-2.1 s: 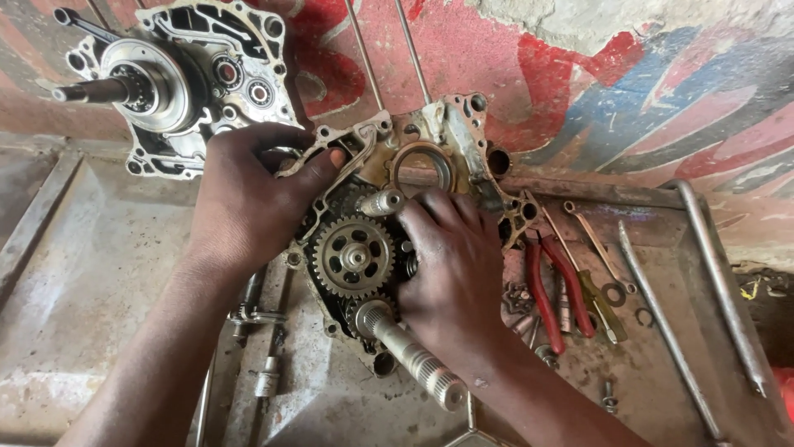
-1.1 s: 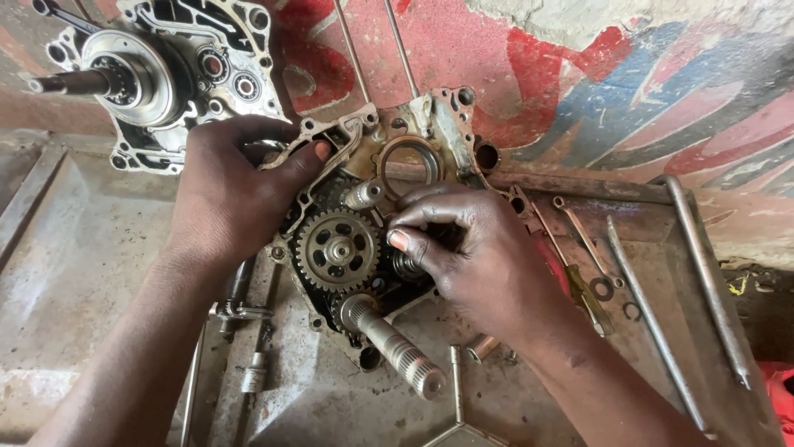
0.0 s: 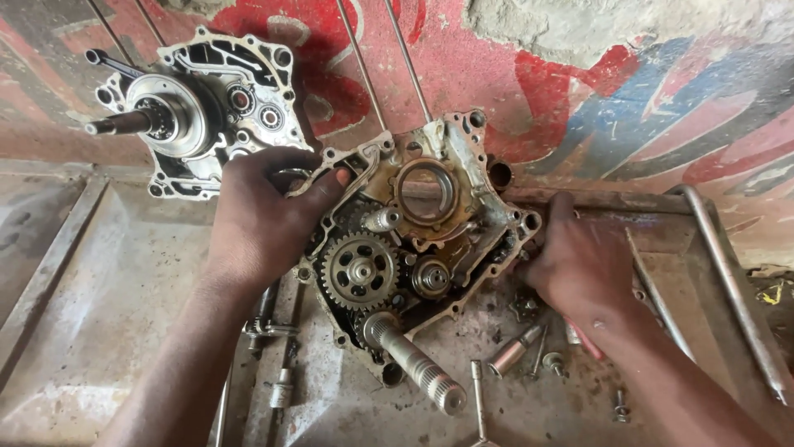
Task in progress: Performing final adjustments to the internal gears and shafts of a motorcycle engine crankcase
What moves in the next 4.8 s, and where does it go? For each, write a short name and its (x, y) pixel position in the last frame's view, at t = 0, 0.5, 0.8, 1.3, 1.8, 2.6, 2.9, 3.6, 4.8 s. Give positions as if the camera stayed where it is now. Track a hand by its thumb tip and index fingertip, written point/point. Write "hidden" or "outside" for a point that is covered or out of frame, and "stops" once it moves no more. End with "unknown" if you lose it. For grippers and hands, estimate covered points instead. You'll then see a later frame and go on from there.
red-handled pliers: (564, 292) (511, 254) (515, 241) (514, 249) (508, 244) (504, 244) (502, 249) (498, 259) (466, 317)
right hand: (545, 278)/(556, 220) (520, 280)/(482, 234) (507, 260)/(495, 219) (530, 252)/(490, 221) (506, 254)/(489, 217) (519, 241)/(488, 215) (488, 264)/(485, 233) (489, 299)/(468, 224) (438, 331)/(420, 227)

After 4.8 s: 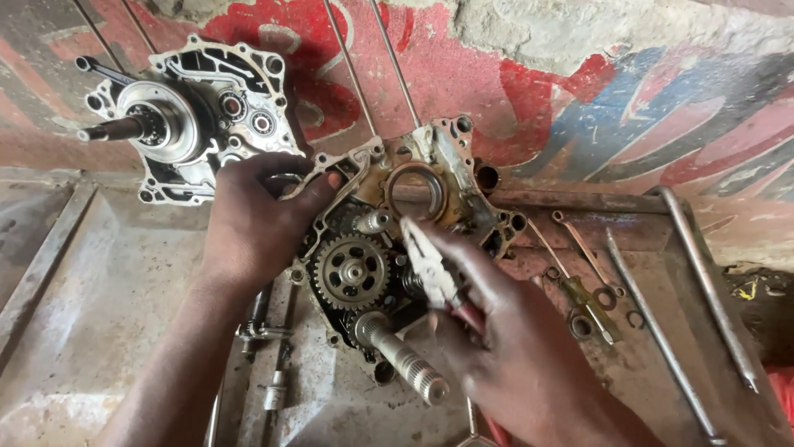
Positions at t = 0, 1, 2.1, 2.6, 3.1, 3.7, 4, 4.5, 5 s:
crankcase half with gears and shafts: (395, 248) (392, 252) (446, 263) (427, 253) (417, 238) (405, 243) stops
red-handled pliers: (459, 310) (537, 251) (640, 203) (605, 217) (578, 221) (554, 208) (494, 286) (476, 308) (463, 297)
left hand: (339, 178)/(315, 168) (329, 162)/(296, 159) (347, 182)/(313, 246) (336, 170)/(331, 236) (340, 165)/(339, 156) (332, 173)/(326, 171) stops
right hand: (432, 327)/(413, 227) (496, 206)/(501, 196) (584, 143)/(577, 137) (560, 164)/(554, 159) (540, 195)/(542, 153) (500, 192)/(555, 175) (450, 315)/(435, 261) (438, 311)/(423, 259) (431, 295)/(421, 259)

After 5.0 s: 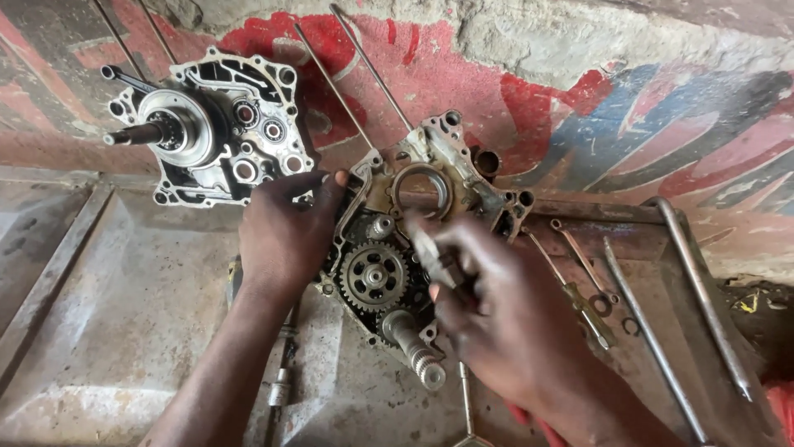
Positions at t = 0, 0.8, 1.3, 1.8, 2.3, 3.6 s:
red-handled pliers: (462, 296) (537, 291) (537, 273) (537, 253) stops
right hand: (432, 294)/(423, 260) (524, 262)/(551, 206) (446, 316)/(464, 280) (423, 288)/(456, 265) (423, 289)/(449, 258) (461, 298)/(423, 257)

